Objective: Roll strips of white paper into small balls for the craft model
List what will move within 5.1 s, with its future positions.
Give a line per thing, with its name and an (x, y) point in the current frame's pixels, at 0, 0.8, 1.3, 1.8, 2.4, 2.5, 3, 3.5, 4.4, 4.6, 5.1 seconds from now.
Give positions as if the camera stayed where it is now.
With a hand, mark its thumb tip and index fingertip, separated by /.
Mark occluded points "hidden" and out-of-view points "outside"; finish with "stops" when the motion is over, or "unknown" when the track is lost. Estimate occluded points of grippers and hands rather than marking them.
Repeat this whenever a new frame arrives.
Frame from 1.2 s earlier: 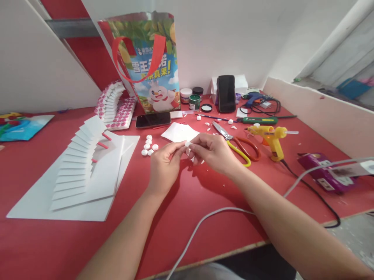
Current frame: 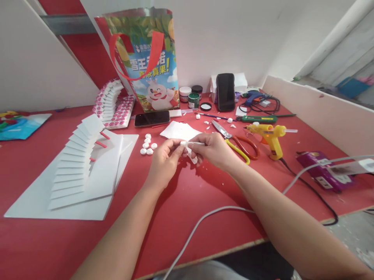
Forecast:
white paper strip rolled into a ball: (184, 144) (186, 145) (177, 148) (184, 148) (182, 147) (182, 147) (185, 149) (183, 147) (187, 147) stops
left hand: (187, 143)/(188, 144) (190, 146)/(191, 143) (180, 142)/(179, 142) (188, 146)/(187, 148) (188, 147)/(189, 148) (187, 146)/(188, 147) (189, 149)/(193, 150) (187, 146)/(190, 146) (189, 148)/(193, 144) (186, 145)/(190, 143) (188, 148)/(191, 145)
right hand: (185, 145)/(189, 151) (190, 146)/(190, 154) (182, 154)/(178, 159) (191, 132)/(186, 145) (188, 150)/(185, 157) (190, 149)/(185, 156) (188, 144)/(186, 155) (186, 147)/(190, 158) (191, 147)/(191, 156) (189, 139)/(193, 154) (188, 140)/(188, 150)

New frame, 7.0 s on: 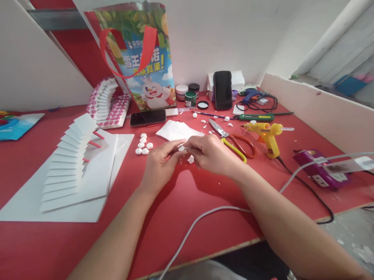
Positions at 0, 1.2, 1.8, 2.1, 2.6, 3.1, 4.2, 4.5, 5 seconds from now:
white paper strip rolled into a ball: (182, 149) (184, 147) (176, 147) (183, 148) (182, 149) (179, 145) (174, 142) stops
yellow hot glue gun: (267, 134) (267, 134) (267, 134) (267, 134) (267, 134) (267, 134) (219, 137) (215, 142) (211, 144)
left hand: (184, 150)/(188, 144) (186, 146)/(189, 145) (180, 146)/(181, 150) (186, 146)/(188, 147) (184, 147)/(183, 148) (181, 143)/(179, 141) stops
right hand: (192, 152)/(187, 156) (186, 134)/(193, 147) (186, 130)/(190, 142) (186, 145)/(188, 149) (186, 146)/(186, 151) unknown

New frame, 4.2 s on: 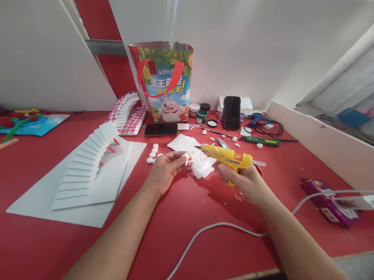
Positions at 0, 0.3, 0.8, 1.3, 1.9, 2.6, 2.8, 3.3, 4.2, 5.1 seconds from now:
yellow hot glue gun: (230, 159) (225, 163) (221, 165) (220, 166) (220, 165) (220, 166) (220, 166) (220, 166) (279, 154) (271, 161)
right hand: (218, 165)/(220, 173) (213, 168)/(211, 169) (211, 171)/(205, 167) (210, 172)/(205, 171) (210, 171)/(213, 179) (210, 172)/(212, 179) (210, 172)/(211, 178) (210, 173)/(211, 177) (261, 151)/(264, 157) (267, 179)/(271, 166)

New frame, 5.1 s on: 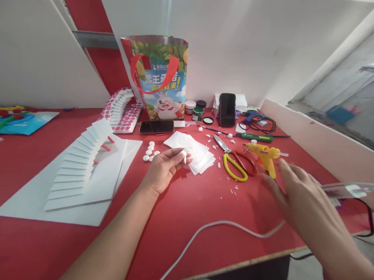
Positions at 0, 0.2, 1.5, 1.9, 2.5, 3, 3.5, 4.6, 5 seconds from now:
right hand: (260, 172)/(264, 159) (217, 160)/(208, 150) (191, 153)/(183, 153) (191, 154)/(181, 152) (192, 155)/(182, 153) (192, 157)/(182, 153) (191, 159)/(181, 154) (190, 159)/(179, 151) (190, 155)/(186, 156)

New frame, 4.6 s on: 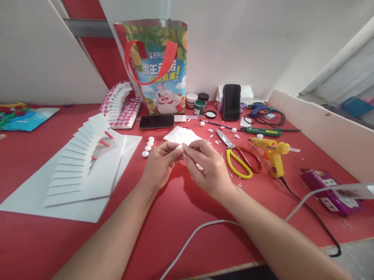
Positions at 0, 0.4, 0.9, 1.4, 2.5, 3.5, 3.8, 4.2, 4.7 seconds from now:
white paper strip rolled into a ball: (182, 149) (183, 150) (183, 150) (184, 151) (186, 153) (187, 151) stops
left hand: (186, 148)/(181, 148) (189, 151)/(183, 149) (188, 148)/(185, 148) (188, 149)/(185, 149) (189, 149)/(188, 154) (189, 149)/(189, 151) (190, 149)/(190, 148) (189, 148)/(193, 149) (190, 149)/(190, 147)
right hand: (190, 156)/(179, 147) (190, 151)/(186, 152) (187, 153)/(191, 148) (193, 153)/(183, 150) (200, 144)/(207, 155) (199, 138)/(209, 156) (187, 150)/(195, 150) (189, 150)/(196, 149) (188, 152)/(193, 149)

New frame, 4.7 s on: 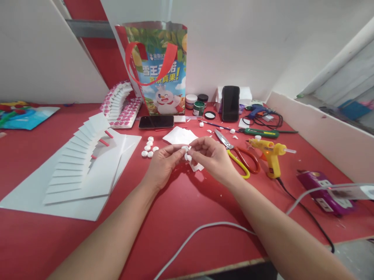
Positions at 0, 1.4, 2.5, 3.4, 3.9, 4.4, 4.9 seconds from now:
white paper strip rolled into a ball: (185, 149) (184, 148) (181, 150) (181, 150) (182, 150) (186, 154) (189, 157)
yellow hot glue gun: (271, 152) hidden (214, 157) (214, 157) (220, 154) (266, 150) (266, 148)

